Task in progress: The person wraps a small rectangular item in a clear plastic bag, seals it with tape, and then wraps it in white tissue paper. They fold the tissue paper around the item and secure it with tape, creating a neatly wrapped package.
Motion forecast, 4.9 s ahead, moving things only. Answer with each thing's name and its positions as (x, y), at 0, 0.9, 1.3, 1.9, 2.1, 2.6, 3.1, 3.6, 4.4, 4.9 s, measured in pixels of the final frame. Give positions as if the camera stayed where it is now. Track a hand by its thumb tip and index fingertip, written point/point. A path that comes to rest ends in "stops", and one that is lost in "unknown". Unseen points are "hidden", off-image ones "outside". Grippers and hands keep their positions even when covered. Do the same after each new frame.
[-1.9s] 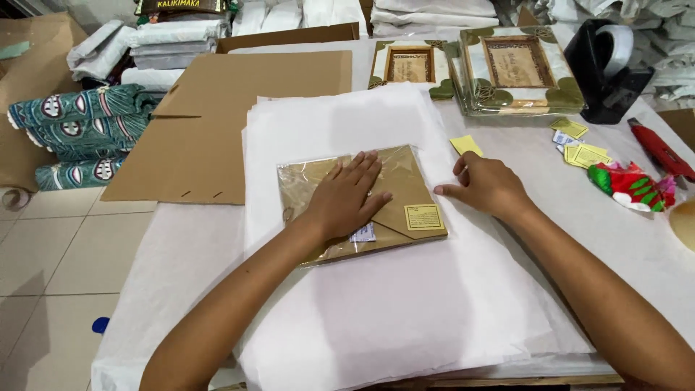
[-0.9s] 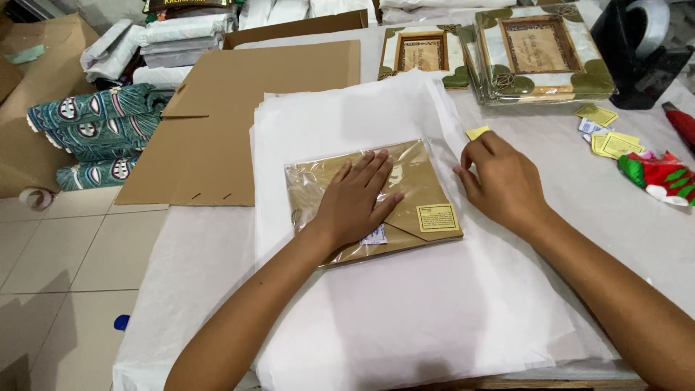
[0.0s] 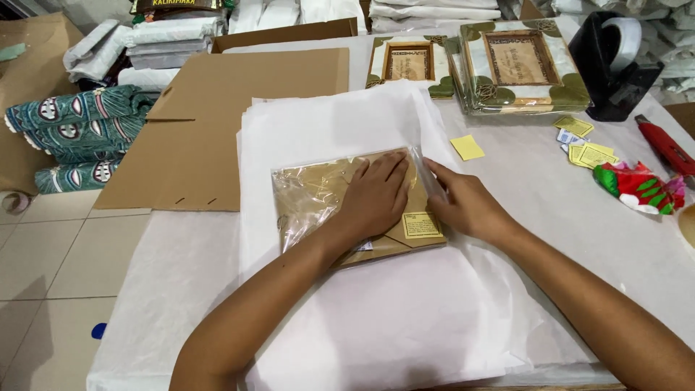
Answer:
left hand: (406, 183)/(407, 162) (428, 137)/(407, 137) (398, 125)/(392, 124) (394, 104)/(382, 106) (385, 123)/(382, 123) (412, 172)/(413, 164) (415, 164)/(412, 168) (416, 164)/(411, 164) (416, 163)/(412, 163) (413, 165)/(403, 156)
right hand: (433, 201)/(426, 162) (412, 235)/(418, 195) (411, 246)/(419, 201) (426, 242)/(421, 202) (454, 224)/(444, 192) (443, 198)/(449, 183) (422, 216)/(420, 206) (465, 286)/(460, 276) (492, 333)/(493, 309) (482, 350)/(468, 338)

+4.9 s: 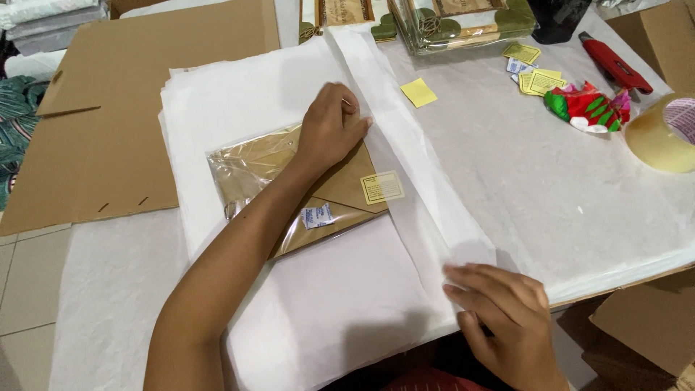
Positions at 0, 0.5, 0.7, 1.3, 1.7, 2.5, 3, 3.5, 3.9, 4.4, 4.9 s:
left hand: (365, 120)/(353, 112) (368, 117)/(360, 122) (365, 119)/(356, 119) (363, 116)/(360, 117) (360, 115)/(354, 119) (355, 80)/(346, 88) (333, 73)/(326, 74) (330, 82)/(325, 82) (347, 130)/(353, 125) (351, 135)/(361, 127) (352, 139)/(358, 128)
right hand: (462, 301)/(447, 293) (460, 302)/(449, 293) (456, 303)/(444, 297) (464, 312)/(453, 308) (382, 195)/(379, 160) (377, 205)/(371, 166) (379, 207)/(371, 169) (379, 204)/(374, 170) (379, 204)/(374, 170) (377, 207)/(372, 172) (385, 197)/(379, 179)

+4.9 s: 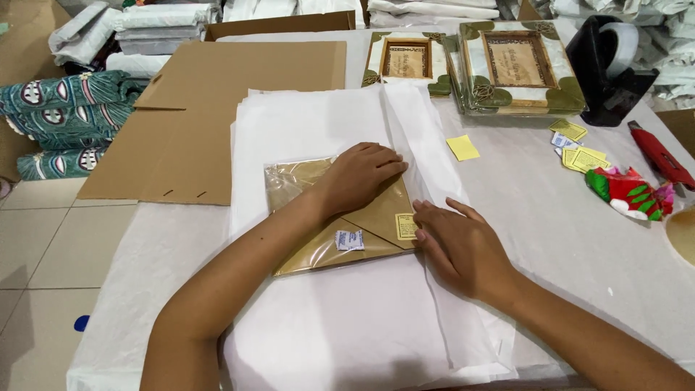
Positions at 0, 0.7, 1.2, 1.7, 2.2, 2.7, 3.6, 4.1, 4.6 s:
left hand: (394, 176)/(401, 168) (397, 173)/(402, 169) (395, 168)/(406, 165) (393, 169)/(402, 167) (392, 171)/(400, 167) (393, 170)/(399, 167) (308, 156)/(313, 150) (252, 217)/(226, 232) (226, 232)/(242, 220)
right hand: (416, 234)/(412, 217) (424, 261)/(411, 210) (496, 368)/(449, 330) (407, 146)/(389, 138) (380, 109)/(377, 108) (390, 119)/(378, 110) (405, 170)/(393, 152) stops

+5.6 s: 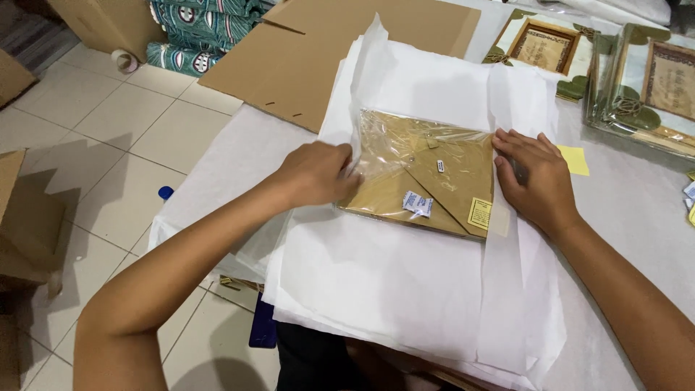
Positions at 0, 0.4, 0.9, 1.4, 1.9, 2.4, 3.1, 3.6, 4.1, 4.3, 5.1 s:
left hand: (358, 178)/(336, 177) (322, 236)/(302, 228) (318, 262)/(309, 242) (312, 270)/(319, 239) (300, 298)/(328, 251) (305, 296)/(310, 270) (353, 159)/(340, 159) (357, 146)/(362, 142) (362, 145)/(361, 103) (365, 136)/(368, 102) (367, 144)/(378, 115)
right hand: (499, 161)/(493, 140) (498, 161)/(491, 141) (498, 161)/(492, 140) (498, 160)/(492, 140) (497, 159)/(492, 139) (498, 159)/(493, 140) (501, 159)/(495, 139) (501, 158)/(495, 140) (500, 162)/(495, 141) (499, 162)/(495, 140) (495, 146)/(482, 123)

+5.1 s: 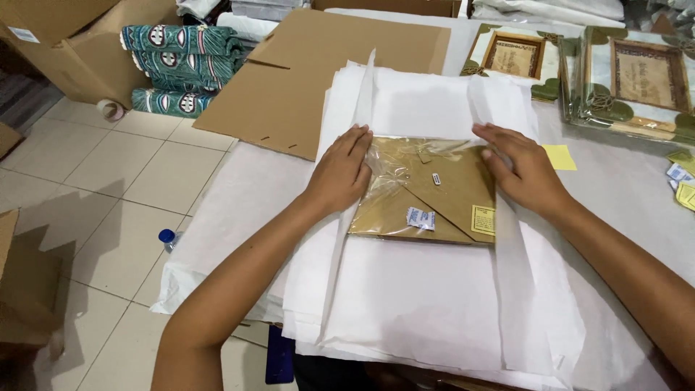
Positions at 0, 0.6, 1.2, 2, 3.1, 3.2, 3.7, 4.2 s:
left hand: (364, 163)/(371, 135) (366, 165)/(368, 138) (365, 167)/(368, 139) (366, 169)/(368, 139) (334, 307)/(348, 282) (324, 254)/(342, 233) (344, 215)/(360, 198) (333, 213)/(363, 197)
right hand: (486, 152)/(470, 132) (353, 117)/(354, 120) (370, 108)/(373, 99) (351, 83)/(354, 74) (350, 143)/(351, 124) (350, 144)/(350, 125) (397, 137)/(382, 105) (501, 207)/(476, 182)

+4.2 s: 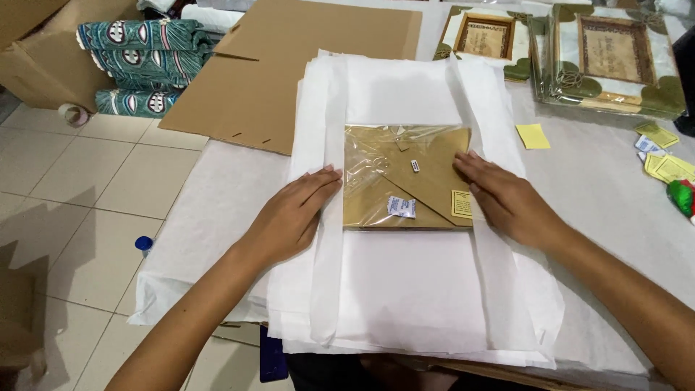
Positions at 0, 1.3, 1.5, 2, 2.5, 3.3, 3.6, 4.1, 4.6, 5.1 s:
white tissue paper sheet: (410, 193) (411, 192) (412, 191) (413, 180) (410, 178) (411, 177) (412, 175) (410, 174) (410, 157) (408, 155)
left hand: (314, 204)/(342, 185) (324, 247)/(343, 211) (320, 244)/(344, 210) (321, 231)/(340, 212) (322, 235)/(322, 225) (325, 240)/(322, 226) (322, 232)/(337, 218) (322, 231)/(342, 220) (319, 197)/(298, 211) (335, 188)/(307, 205)
right hand: (480, 185)/(454, 162) (510, 254)/(479, 195) (510, 256)/(480, 199) (520, 261)/(482, 216) (502, 242)/(487, 216) (502, 244)/(496, 231) (506, 244)/(496, 229) (508, 238)/(485, 199) (503, 200)/(494, 216) (485, 165)/(523, 188)

